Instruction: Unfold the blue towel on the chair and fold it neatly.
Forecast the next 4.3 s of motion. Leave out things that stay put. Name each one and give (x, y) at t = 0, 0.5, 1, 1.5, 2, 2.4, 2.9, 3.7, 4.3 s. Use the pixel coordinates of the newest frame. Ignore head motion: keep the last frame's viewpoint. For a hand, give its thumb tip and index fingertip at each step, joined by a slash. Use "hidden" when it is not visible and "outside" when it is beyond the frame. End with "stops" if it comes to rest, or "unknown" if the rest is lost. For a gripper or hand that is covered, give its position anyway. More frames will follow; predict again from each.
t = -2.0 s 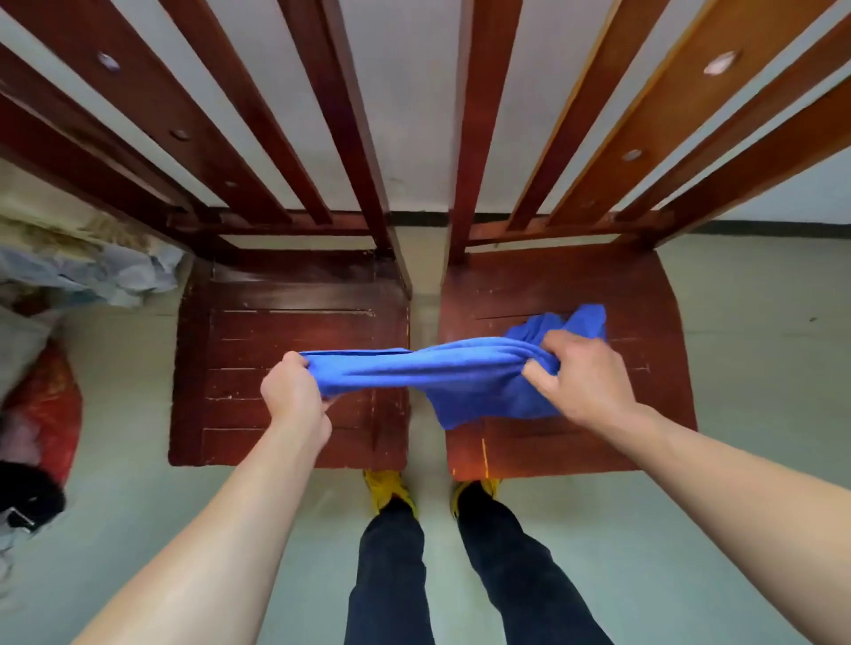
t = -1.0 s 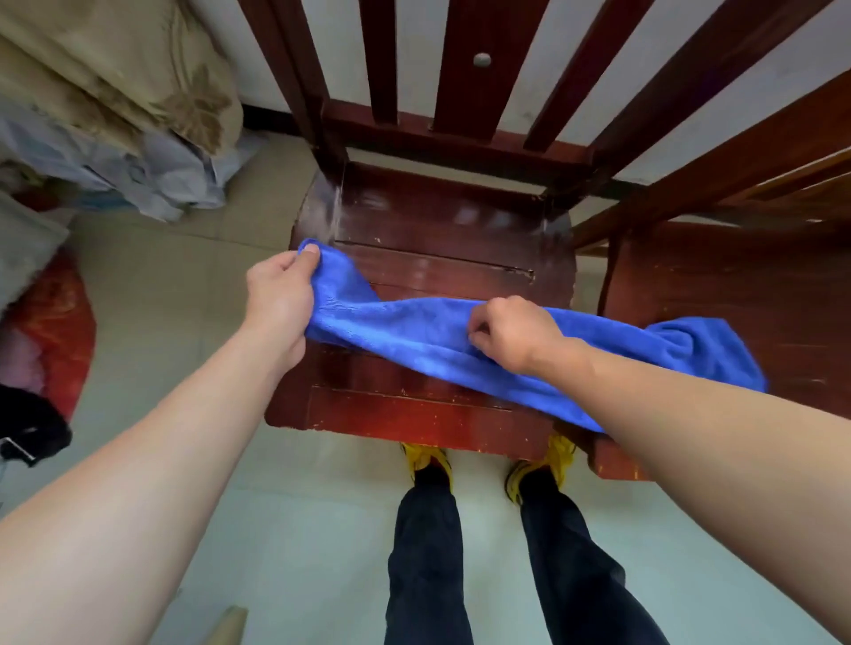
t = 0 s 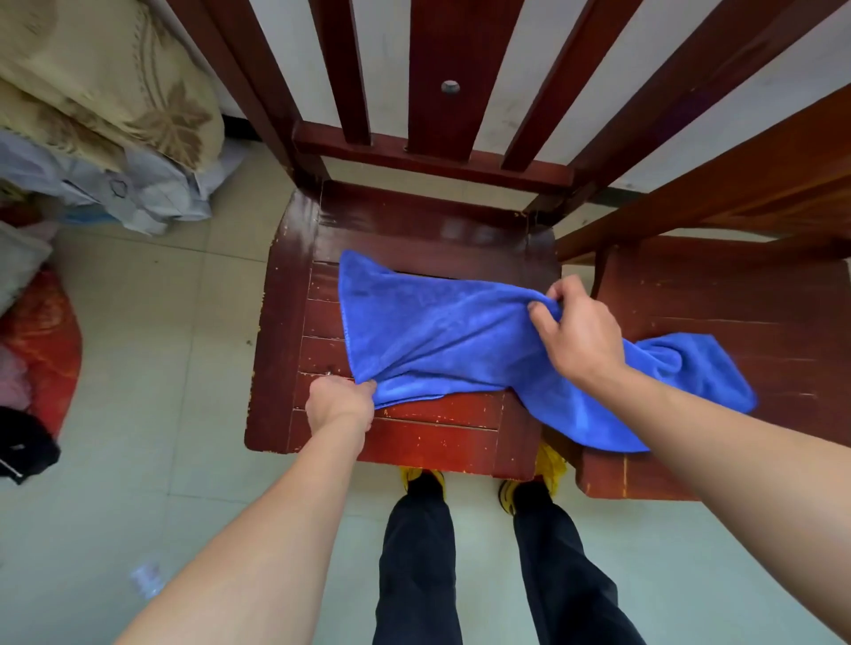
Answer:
blue towel: (525, 348) (492, 393) (468, 394) (479, 373) (486, 345) (486, 374) (508, 382) (573, 361) (610, 326)
left hand: (371, 378)/(361, 391) (327, 369)/(315, 383) (304, 374)/(278, 353) (313, 259)/(309, 261) (326, 381)/(318, 383) (379, 376)/(376, 364) (501, 314)/(504, 304) (526, 279)/(520, 273) (573, 300)/(569, 299)
right hand: (539, 302)/(551, 304) (450, 317)/(458, 298) (429, 299)/(440, 293) (481, 284)/(477, 284) (473, 375)/(463, 357) (556, 389)/(551, 375) (687, 382)/(692, 372) (749, 350)/(754, 347) (835, 346)/(848, 333)

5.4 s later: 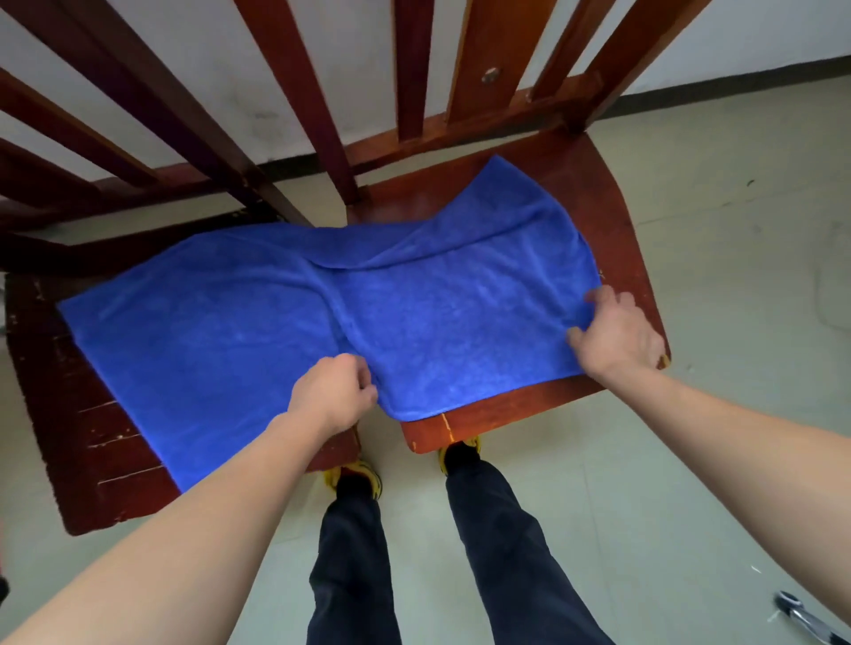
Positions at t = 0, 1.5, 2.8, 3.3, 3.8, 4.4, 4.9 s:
blue towel: (348, 319) (196, 368) (311, 325) (330, 321) (324, 316) (247, 381) (58, 484)
left hand: (367, 388)/(364, 391) (58, 477)/(46, 466) (502, 371)/(482, 358) (591, 407)/(553, 388) (564, 377)/(567, 377) (391, 463)/(402, 490) (57, 611)/outside
right hand: (575, 331)/(592, 299) (138, 381)/(120, 350) (522, 168)/(532, 173) (513, 181)/(524, 175) (521, 174)/(527, 165) (355, 148)/(375, 150) outside

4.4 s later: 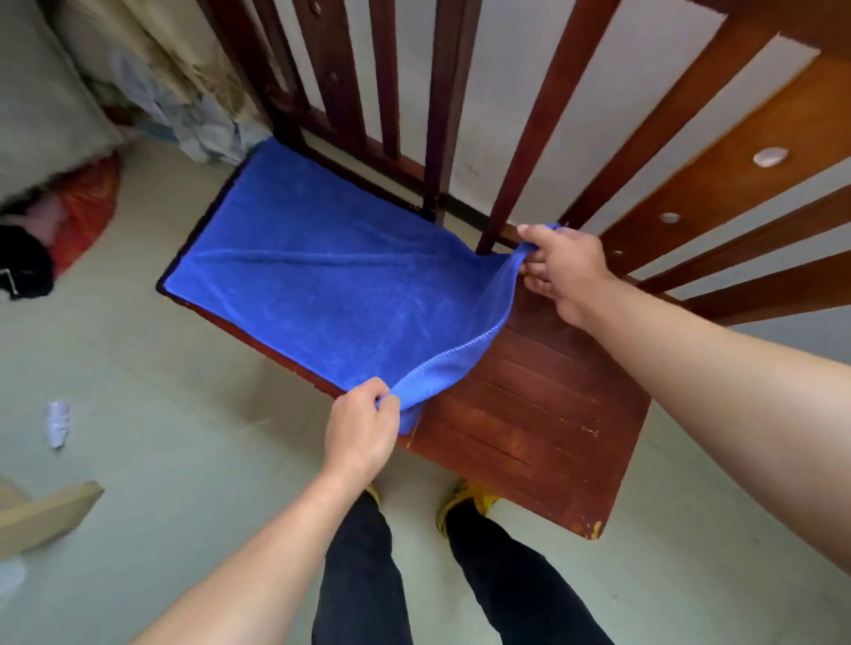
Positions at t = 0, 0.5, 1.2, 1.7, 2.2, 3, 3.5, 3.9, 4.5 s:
blue towel: (366, 286) (249, 252) (263, 248) (269, 244) (301, 247) (273, 269) (259, 240) (292, 237) (303, 245)
left hand: (385, 399)/(378, 417) (175, 308)/(161, 329) (169, 273)/(160, 281) (175, 266)/(169, 277) (197, 276)/(174, 285) (153, 301)/(139, 297) (158, 206)/(157, 206) (222, 163)/(225, 164) (255, 182)/(262, 174)
right hand: (518, 229)/(527, 238) (312, 110)/(326, 115) (246, 137)/(251, 138) (297, 192)/(294, 194) (334, 353)/(339, 377) (340, 378)/(350, 388) (371, 283)/(368, 282) (404, 233)/(399, 229) (360, 227)/(364, 223)

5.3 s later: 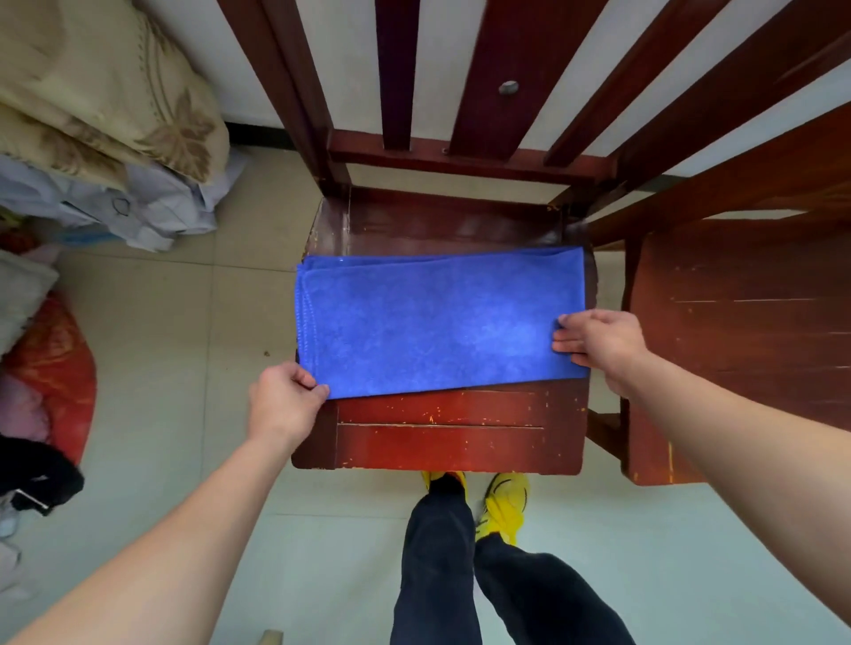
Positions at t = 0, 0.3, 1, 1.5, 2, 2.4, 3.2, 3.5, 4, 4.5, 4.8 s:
blue towel: (441, 322) (450, 318) (503, 335) (422, 342) (407, 343) (417, 338) (425, 338) (425, 338) (408, 342) (409, 349) (413, 341)
left hand: (324, 391)/(317, 391) (456, 357)/(453, 313) (503, 381)/(479, 270) (289, 382)/(265, 345) (304, 364)/(303, 335) (387, 387)/(385, 291) (423, 359)/(422, 318) (437, 342)/(426, 325) (389, 295)/(388, 271) (358, 309)/(371, 298) (387, 306)/(387, 295)
right hand: (562, 320)/(559, 328) (561, 312)/(579, 313) (605, 339)/(597, 319) (423, 357)/(427, 309) (428, 299)/(427, 284) (474, 259)/(466, 247) (490, 356)/(507, 341) (471, 365)/(481, 353) (440, 402)/(433, 356) (427, 419)/(430, 409) (416, 409)/(418, 393)

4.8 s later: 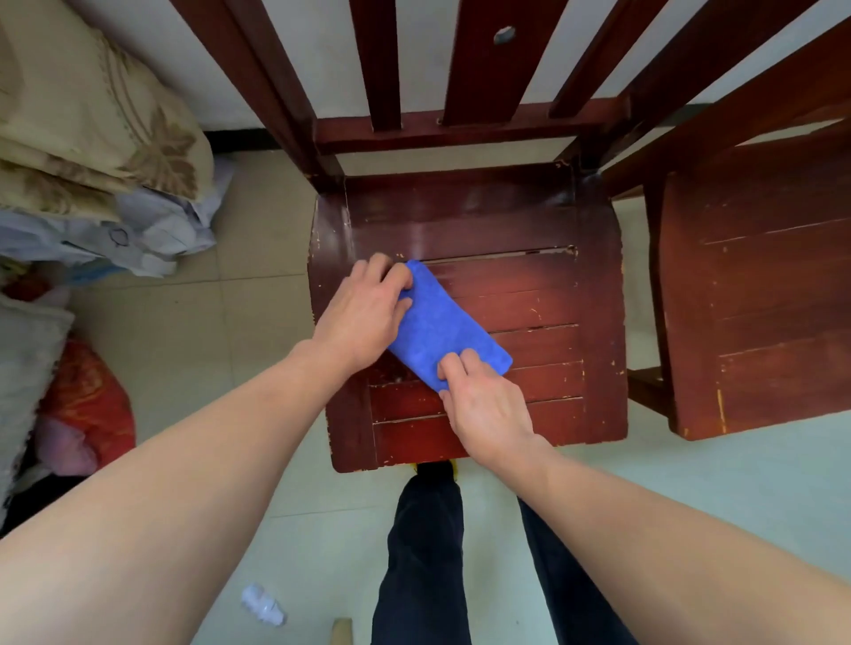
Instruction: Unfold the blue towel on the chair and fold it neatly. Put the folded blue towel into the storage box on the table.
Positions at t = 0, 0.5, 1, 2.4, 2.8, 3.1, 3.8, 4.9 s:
blue towel: (436, 328) (434, 330) (462, 406) outside outside outside outside outside
left hand: (404, 297)/(402, 285) (401, 301)/(416, 263) (421, 389)/(436, 357) outside outside outside outside outside
right hand: (450, 397)/(450, 381) (449, 378)/(449, 355) (486, 428)/(497, 392) outside outside outside outside outside

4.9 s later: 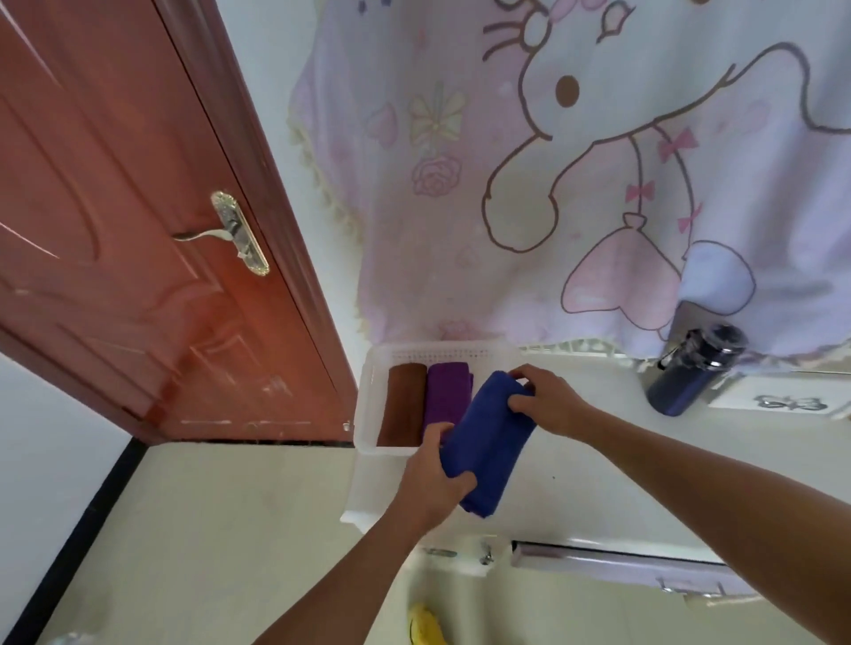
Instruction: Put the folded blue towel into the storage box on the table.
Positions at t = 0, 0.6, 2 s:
blue towel: (489, 442) (491, 394) (488, 385)
left hand: (474, 477)/(460, 431) (490, 420)/(471, 405) (372, 431)/(360, 400)
right hand: (510, 401)/(506, 380) (494, 363)/(492, 363) (465, 443)/(466, 438)

